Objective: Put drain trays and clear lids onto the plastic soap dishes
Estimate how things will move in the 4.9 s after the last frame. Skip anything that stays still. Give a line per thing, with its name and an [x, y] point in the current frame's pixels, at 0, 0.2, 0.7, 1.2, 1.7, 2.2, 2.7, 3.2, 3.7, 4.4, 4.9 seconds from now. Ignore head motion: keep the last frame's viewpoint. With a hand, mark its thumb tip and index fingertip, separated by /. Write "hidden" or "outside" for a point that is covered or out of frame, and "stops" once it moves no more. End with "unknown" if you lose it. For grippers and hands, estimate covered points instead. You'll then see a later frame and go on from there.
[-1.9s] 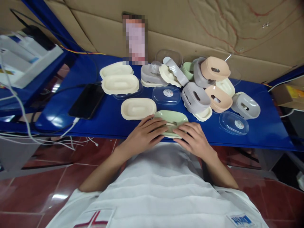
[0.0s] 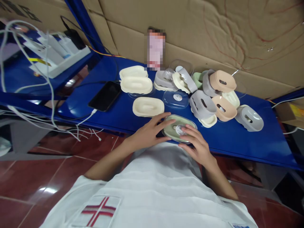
green drain tray: [179, 129] [179, 129] [179, 128] [180, 128] [232, 120] [265, 116] [271, 116] stops
clear lid with sticker: [180, 129] [180, 129] [181, 127] [181, 128] [241, 121] [266, 115] [271, 116] stops
cream soap dish base: [148, 107] [148, 107] [148, 107] [148, 107] [148, 107] [167, 122] [170, 123] [171, 124] [173, 134] hidden hidden
grey drain tray: [203, 103] [203, 103] [203, 103] [203, 103] [203, 103] [203, 103] [202, 102] [198, 120] [175, 122] [165, 124] [165, 119]
clear lid with sticker: [176, 99] [176, 99] [176, 99] [176, 99] [176, 99] [176, 99] [176, 99] [176, 99] [176, 99] [172, 102] [170, 112]
left hand: [169, 138]/[176, 121] [169, 138]/[177, 121] [169, 138]/[177, 121] [169, 138]/[176, 122] [160, 126]/[164, 114] [162, 132]/[168, 130] [162, 131]/[166, 130] [164, 133]/[169, 126] [164, 133]/[170, 122] [160, 133]/[159, 130] [162, 130]/[158, 104]
right hand: [180, 145]/[178, 138] [182, 145]/[177, 138] [186, 141]/[183, 129] [183, 144]/[182, 132] [225, 138]/[251, 123] [259, 118]/[269, 116] [200, 115]/[202, 105] [202, 140]/[202, 133] [186, 138]/[180, 131] [178, 113]/[175, 101] [184, 119]/[176, 110]

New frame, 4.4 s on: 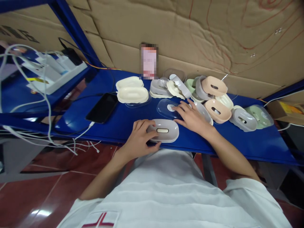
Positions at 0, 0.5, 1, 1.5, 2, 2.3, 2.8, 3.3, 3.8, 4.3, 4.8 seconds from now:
grey drain tray: [163, 130] [163, 127] [163, 128] [165, 130] [259, 92] [243, 96] [241, 99] stops
clear lid with sticker: [169, 108] [167, 119] [164, 126] [166, 128] [261, 90] [243, 95] [242, 97] stops
grey drain tray: [203, 112] [203, 112] [203, 112] [203, 112] [203, 112] [203, 112] [203, 112] [193, 114] [184, 122] [174, 126] [175, 126]
cream soap dish base: hidden hidden hidden hidden hidden hidden hidden [190, 124] [176, 131] [172, 135] [170, 134]
left hand: [159, 140]/[157, 137] [160, 137]/[155, 112] [160, 139]/[158, 126] [160, 140]/[159, 130] [160, 139]/[164, 124] [160, 138]/[164, 129] [161, 138]/[164, 131] [161, 138]/[164, 121] [162, 140]/[166, 122] [163, 139]/[167, 131] [140, 114]/[134, 103]
right hand: [175, 118]/[171, 107] [181, 124]/[173, 116] [175, 141]/[170, 129] [173, 142]/[170, 126] [247, 102]/[273, 90] [240, 102]/[249, 92] [214, 121]/[213, 111] [194, 132]/[188, 122] [189, 137]/[181, 127] [181, 141]/[174, 133] [182, 140]/[175, 132]

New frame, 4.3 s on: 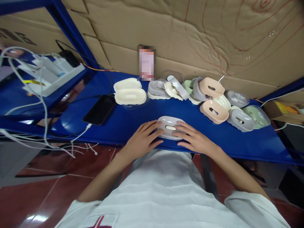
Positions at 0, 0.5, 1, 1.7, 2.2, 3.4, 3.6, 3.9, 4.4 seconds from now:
clear lid with sticker: [136, 105] [135, 105] [141, 113] [173, 126] [173, 127] [175, 128] stops
left hand: [161, 140]/[165, 132] [138, 115]/[132, 104] [139, 124]/[138, 114] [163, 137]/[169, 128] [162, 139]/[166, 132] [165, 139]/[170, 123] [165, 138]/[171, 124] stops
right hand: [180, 142]/[172, 134] [180, 141]/[173, 133] [181, 140]/[175, 132] [181, 140]/[181, 125] [180, 141]/[177, 129] [184, 142]/[183, 131] [182, 142]/[182, 128] stops

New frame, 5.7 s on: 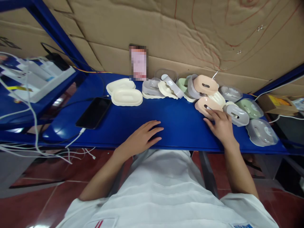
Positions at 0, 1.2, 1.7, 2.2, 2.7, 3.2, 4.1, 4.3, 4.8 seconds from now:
peach drain tray: [208, 108] [169, 126] [165, 128] [164, 129] [162, 129] [163, 128] [182, 120] [198, 116] [198, 115]
cream soap dish base: [127, 98] [168, 136] [169, 138] hidden hidden hidden hidden hidden hidden
clear lid with sticker: hidden [198, 112] [198, 112] [173, 124] [165, 128] [165, 127] [184, 119] [199, 114] [200, 114]
left hand: [160, 139]/[164, 130] [162, 139]/[169, 131] [160, 138]/[163, 135] [161, 140]/[157, 114] [160, 140]/[160, 121] [158, 139]/[161, 121] [157, 135]/[159, 118] [148, 122]/[150, 110] [148, 96]/[150, 93]
right hand: [205, 118]/[207, 110] [173, 141]/[169, 131] [187, 128]/[187, 116] [185, 134]/[180, 122] [175, 141]/[171, 130] [176, 140]/[170, 130] [188, 132]/[189, 118] [203, 125]/[205, 112] [174, 116]/[168, 108]

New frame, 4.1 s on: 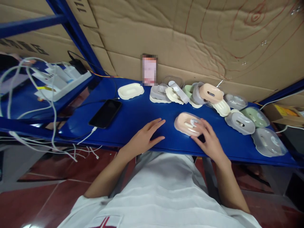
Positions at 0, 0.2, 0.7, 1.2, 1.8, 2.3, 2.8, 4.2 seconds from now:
peach drain tray: [189, 124] [203, 121] stops
clear lid with sticker: [190, 124] [205, 120] stops
grey drain tray: [159, 92] [159, 92] [160, 95] [164, 120] [180, 123] [167, 132] [166, 136] [166, 135]
cream soap dish base: [159, 100] [159, 100] [161, 104] [154, 117] [160, 129] [166, 143] hidden hidden
clear lid with sticker: hidden hidden hidden [170, 106] [170, 106] [170, 106] [170, 115] [167, 134]
left hand: [163, 137]/[166, 121] [155, 124]/[158, 114] [156, 101]/[157, 98] [156, 127]/[163, 124] [153, 139]/[156, 137] [160, 144]/[164, 138] [160, 148]/[162, 145] [159, 147]/[161, 130]
right hand: [193, 137]/[194, 123] [208, 131]/[210, 118] [180, 120]/[174, 112] [175, 129]/[172, 116] [186, 134]/[182, 127] [172, 147]/[166, 141] [181, 126]/[171, 117] [173, 146]/[162, 141]

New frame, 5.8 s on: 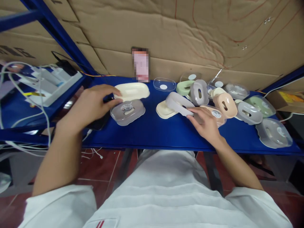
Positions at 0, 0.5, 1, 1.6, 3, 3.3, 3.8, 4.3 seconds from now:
cream soap dish base: [132, 92] [170, 134] [171, 141] hidden hidden hidden hidden hidden
grey drain tray: [180, 104] [181, 117] [171, 130] [171, 132] [172, 131] [172, 133] [171, 133] [170, 134]
clear lid with sticker: [164, 85] [164, 85] [164, 85] [164, 85] [172, 128] [173, 130] [171, 132] [170, 132]
left hand: [124, 101]/[122, 97] [160, 142]/[164, 133] [162, 142]/[165, 138] [165, 145]/[167, 136] [164, 141]/[163, 128] [166, 143]/[165, 126] [164, 144]/[162, 130] [163, 145]/[160, 133]
right hand: [188, 117]/[186, 110] [191, 129]/[188, 122] [182, 144]/[177, 137] [177, 117]/[171, 110] [180, 143]/[180, 124] [182, 146]/[184, 127] [181, 146]/[178, 134] [180, 146]/[180, 131]

